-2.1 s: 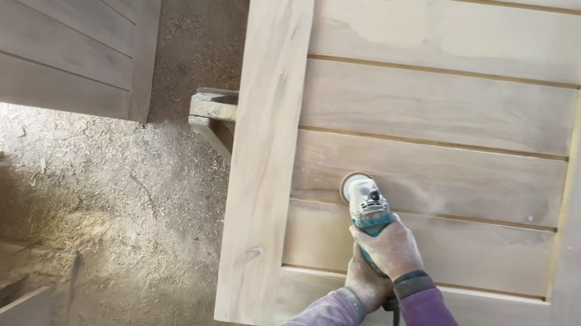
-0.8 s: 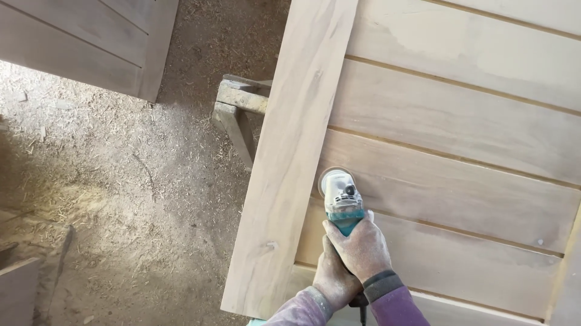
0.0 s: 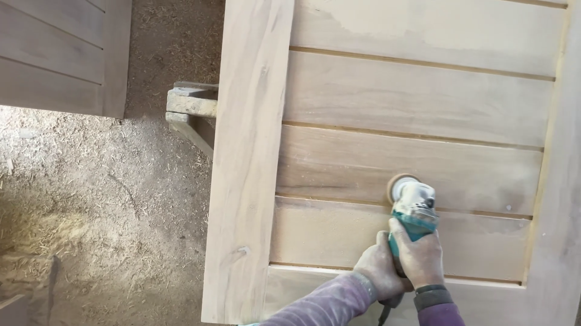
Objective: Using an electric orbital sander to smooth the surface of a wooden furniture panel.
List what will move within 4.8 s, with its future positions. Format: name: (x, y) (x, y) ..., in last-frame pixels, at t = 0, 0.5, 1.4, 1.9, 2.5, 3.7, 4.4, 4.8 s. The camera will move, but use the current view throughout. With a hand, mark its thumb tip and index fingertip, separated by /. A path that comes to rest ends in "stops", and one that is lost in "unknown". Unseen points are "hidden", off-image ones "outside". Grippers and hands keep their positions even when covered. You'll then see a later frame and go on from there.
teal and silver electric sander: (414, 211) (315, 205) (416, 220) (385, 189) (308, 182) (340, 180) (357, 210) (345, 177)
left hand: (418, 283)/(386, 242) (346, 268)/(320, 237) (428, 291)/(395, 253) (400, 266)/(371, 227) (348, 240)/(314, 209) (366, 249)/(340, 221) (377, 255)/(375, 242) (365, 247)/(336, 215)
right hand: (388, 224)/(411, 224) (299, 227)/(330, 220) (395, 236)/(416, 237) (366, 205)/(390, 205) (293, 204)/(326, 196) (323, 199)/(353, 197) (339, 230)/(368, 224) (328, 195)/(356, 193)

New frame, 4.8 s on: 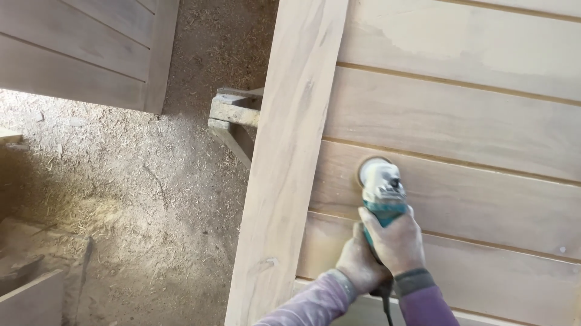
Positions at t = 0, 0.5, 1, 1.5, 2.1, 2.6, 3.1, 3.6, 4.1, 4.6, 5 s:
teal and silver electric sander: (383, 193) (344, 182) (401, 201) (347, 169) (397, 179) (443, 186) (467, 186) (367, 172) (403, 199) (496, 215) (419, 214)
left hand: (403, 269)/(370, 231) (368, 243)/(352, 217) (415, 265)/(394, 234) (382, 225)/(366, 203) (438, 245)/(406, 207) (470, 260)/(449, 224) (470, 269)/(436, 221) (397, 245)/(368, 209) (435, 265)/(422, 235) (497, 293)/(458, 246) (433, 291)/(403, 249)
right hand: (365, 211)/(393, 210) (327, 204)/(359, 202) (375, 219)/(408, 220) (336, 191)/(369, 187) (382, 199)/(416, 196) (426, 205)/(458, 207) (446, 197)/(464, 199) (352, 191)/(382, 191) (387, 218)/(420, 218) (466, 226)/(484, 231) (398, 227)/(425, 232)

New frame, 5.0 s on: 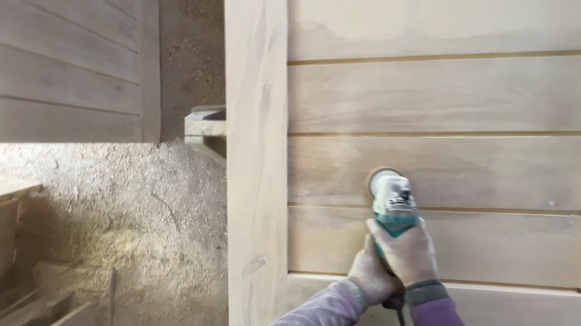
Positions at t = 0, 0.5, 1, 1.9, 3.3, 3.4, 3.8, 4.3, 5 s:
teal and silver electric sander: (393, 205) (308, 205) (375, 220) (384, 240) (313, 252) (310, 231) (311, 265) (328, 274) (332, 273)
left hand: (416, 280)/(386, 242) (346, 258)/(342, 238) (413, 285)/(374, 248) (408, 317)/(373, 277) (343, 317)/(316, 282) (341, 296)/(317, 263) (321, 298)/(341, 284) (363, 318)/(359, 293) (392, 319)/(373, 294)
right hand: (373, 221)/(404, 222) (293, 226)/(324, 215) (359, 240)/(391, 234) (367, 258)/(396, 254) (294, 278)/(327, 265) (293, 259)/(325, 246) (298, 295)/(330, 279) (319, 307)/(348, 291) (329, 310)/(353, 285)

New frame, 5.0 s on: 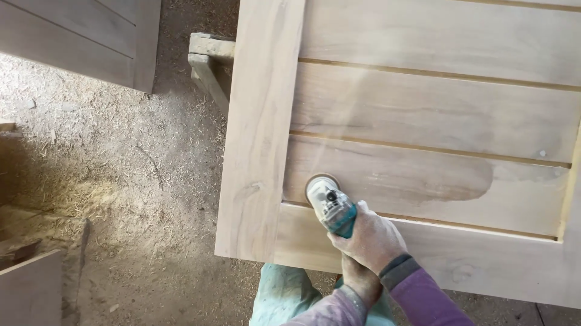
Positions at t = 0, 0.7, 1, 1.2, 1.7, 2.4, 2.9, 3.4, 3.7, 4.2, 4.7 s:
teal and silver electric sander: (333, 206) (424, 223) (472, 229) (511, 227) (431, 204) (320, 195) (410, 212) (512, 222) (488, 201) (398, 180) (388, 196)
left hand: (390, 252)/(371, 232) (444, 259)/(457, 255) (473, 260)/(497, 260) (544, 290)/(504, 261) (445, 278)/(427, 241) (369, 248)/(355, 225) (444, 260)/(444, 250) (528, 294)/(511, 265) (486, 281)/(466, 237) (412, 256)/(386, 215) (403, 264)/(394, 247)
right hand: (330, 235)/(355, 215) (422, 252)/(449, 238) (462, 255)/(491, 244) (489, 248)/(515, 241) (413, 220)/(438, 219) (315, 221)/(347, 204) (405, 236)/(437, 227) (489, 236)/(512, 238) (470, 215)/(476, 218) (378, 197)/(402, 200) (379, 220)/(403, 215)

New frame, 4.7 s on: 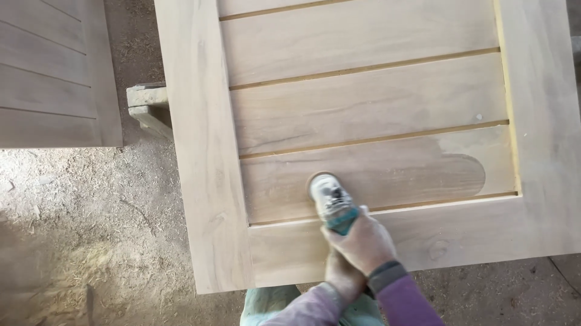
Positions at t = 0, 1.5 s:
teal and silver electric sander: (334, 205) (350, 207)
left hand: (363, 267)/(355, 251) (394, 264)/(377, 235)
right hand: (323, 231)/(349, 220) (336, 230)/(368, 222)

